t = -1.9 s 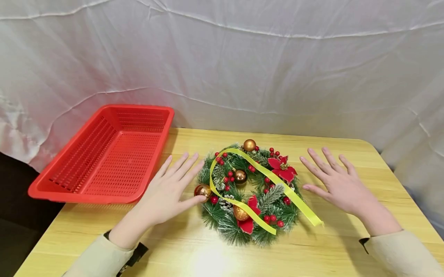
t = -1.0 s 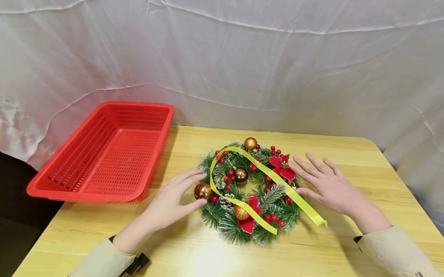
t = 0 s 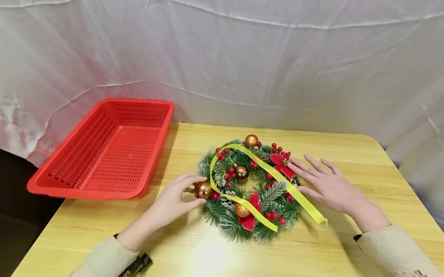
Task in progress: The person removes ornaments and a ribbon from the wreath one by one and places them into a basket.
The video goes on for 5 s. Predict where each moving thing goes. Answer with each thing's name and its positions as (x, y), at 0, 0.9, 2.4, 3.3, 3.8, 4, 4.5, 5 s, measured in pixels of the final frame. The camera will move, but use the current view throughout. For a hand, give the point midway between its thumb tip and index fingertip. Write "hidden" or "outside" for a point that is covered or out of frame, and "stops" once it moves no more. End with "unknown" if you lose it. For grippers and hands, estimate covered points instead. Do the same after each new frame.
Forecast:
shiny bronze ball ornament: (203, 189) (205, 190) (181, 210) (167, 206) (163, 200) (162, 197) (153, 189) (138, 180)
left hand: (208, 190) (210, 191) (186, 210) (171, 205) (167, 200) (165, 196) (157, 188) (143, 178)

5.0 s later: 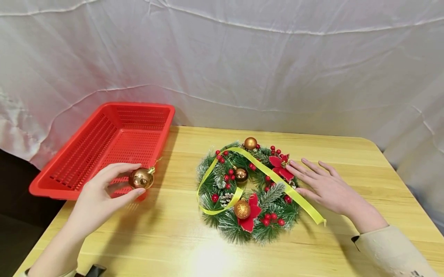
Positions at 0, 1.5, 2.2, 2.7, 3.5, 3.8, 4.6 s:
shiny bronze ball ornament: (141, 179) (105, 166) (87, 179) stops
left hand: (144, 180) (108, 165) (109, 163) (141, 171) (196, 182) (207, 184) (237, 194)

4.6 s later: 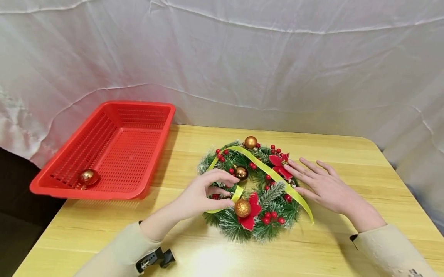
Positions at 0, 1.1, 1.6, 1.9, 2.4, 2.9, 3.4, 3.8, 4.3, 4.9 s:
glittery gold ball ornament: (243, 209) (242, 208) (243, 209) (242, 209) (243, 207) (242, 200) (236, 188) (227, 179) (210, 170) (191, 165)
left hand: (237, 193) (249, 206) (248, 208) (248, 208) (247, 207) (246, 199) (238, 187) (229, 178) (210, 168) (191, 164)

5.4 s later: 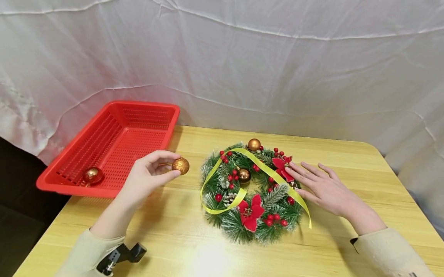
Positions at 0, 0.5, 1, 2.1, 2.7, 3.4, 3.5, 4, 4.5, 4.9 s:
glittery gold ball ornament: (180, 165) (166, 166) (153, 164) (127, 157) (120, 158) (143, 172) stops
left hand: (181, 166) (166, 165) (152, 163) (126, 155) (118, 157) (116, 158) (118, 158) (136, 155) (162, 151) (190, 152)

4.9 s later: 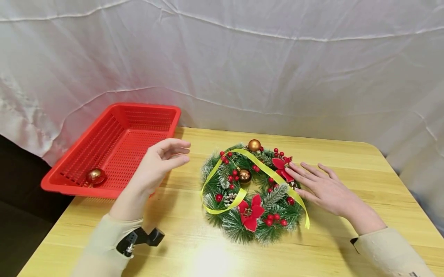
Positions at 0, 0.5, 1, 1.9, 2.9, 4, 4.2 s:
matte gold ball ornament: (255, 145) (255, 145) (255, 145) (255, 145) (255, 145) (256, 138) (254, 136)
left hand: (190, 152) (213, 150) (233, 153) (249, 141) (259, 145) (259, 138) (257, 136)

